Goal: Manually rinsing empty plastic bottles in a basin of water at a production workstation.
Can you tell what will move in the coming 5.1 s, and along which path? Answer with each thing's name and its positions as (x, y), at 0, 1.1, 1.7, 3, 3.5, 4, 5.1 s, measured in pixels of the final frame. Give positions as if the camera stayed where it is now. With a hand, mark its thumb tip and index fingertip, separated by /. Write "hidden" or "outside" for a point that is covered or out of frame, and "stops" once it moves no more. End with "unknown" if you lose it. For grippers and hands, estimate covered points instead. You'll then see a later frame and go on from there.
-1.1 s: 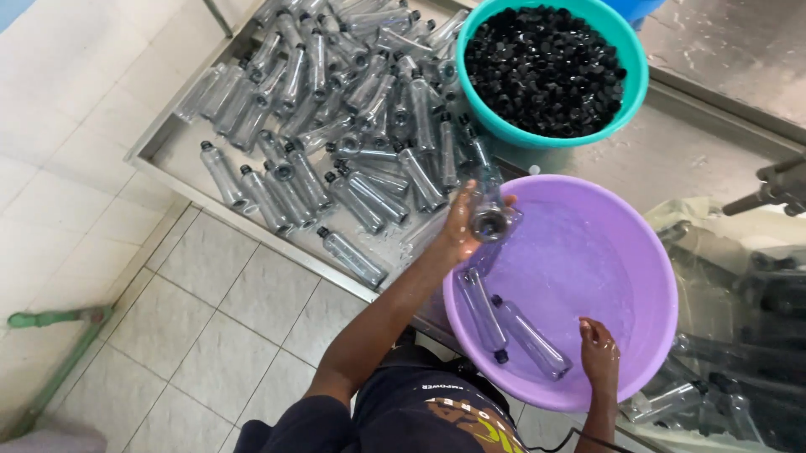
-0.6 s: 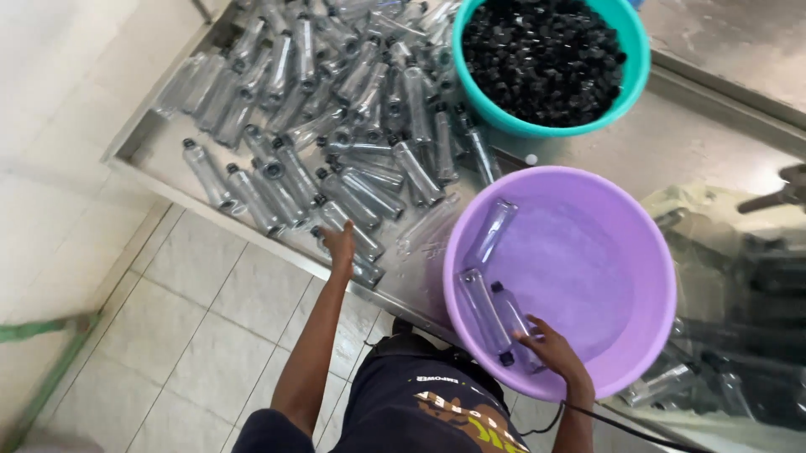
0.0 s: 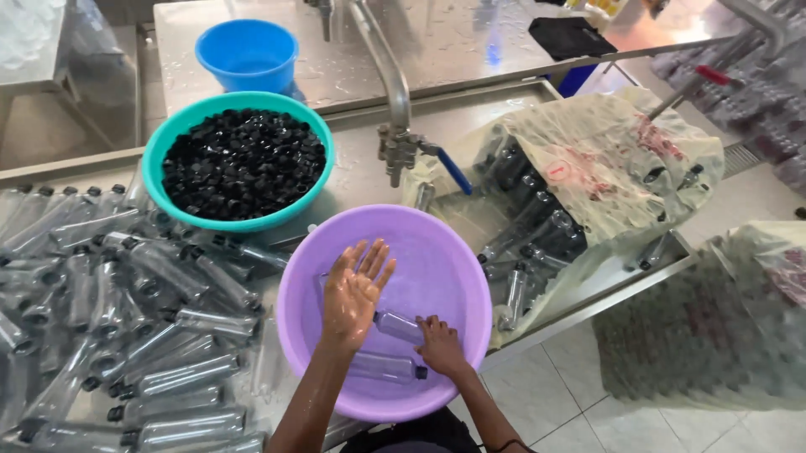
clear plastic bottle with black cap: (405, 330) (395, 308) (398, 294) (423, 315) (417, 316) (418, 327) (427, 329)
left hand: (348, 253)/(362, 242) (446, 252)/(450, 250) (413, 276)/(419, 273) (404, 260)/(418, 254) (390, 300)/(400, 293) (381, 287)/(396, 278) (394, 270)/(401, 261)
right hand: (415, 347)/(417, 317) (418, 300)/(414, 275) (409, 285)/(415, 254) (399, 304)/(405, 264) (400, 303)/(406, 268) (399, 304)/(405, 271) (400, 296)/(405, 275)

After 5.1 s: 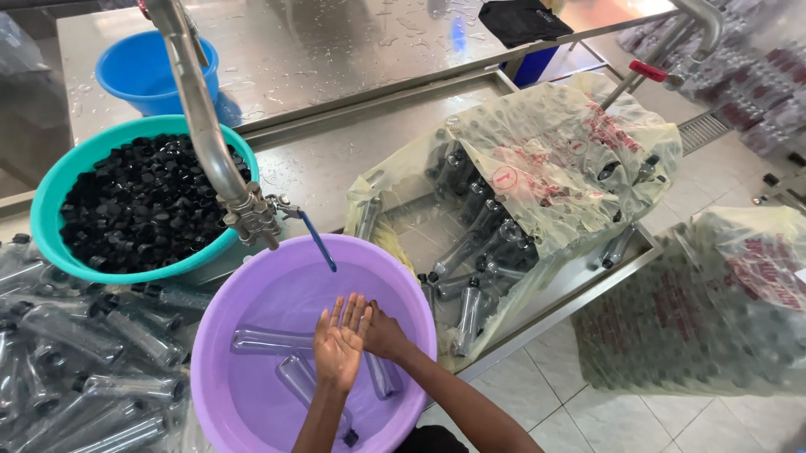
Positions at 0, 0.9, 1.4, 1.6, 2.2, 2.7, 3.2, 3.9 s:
clear plastic bottle with black cap: (380, 361) (374, 349) (370, 336) (362, 342) (371, 343) (360, 338) (400, 330) (390, 338)
clear plastic bottle with black cap: (275, 341) (275, 341) (275, 341) (275, 341) (275, 364) (270, 356) (280, 355) (283, 353)
left hand: (326, 311)/(341, 295) (238, 327)/(260, 312) (230, 410)/(211, 393) (244, 405)/(238, 387) (253, 405)/(251, 389) (249, 408)/(246, 392) (274, 372)/(279, 361) (248, 377)/(254, 360)
right hand: (346, 329)/(354, 303) (356, 326)/(367, 291) (345, 302)/(346, 289) (348, 304)/(362, 281) (361, 299)/(346, 307) (352, 310)/(348, 311) (395, 299)/(379, 307) (382, 287)/(352, 306)

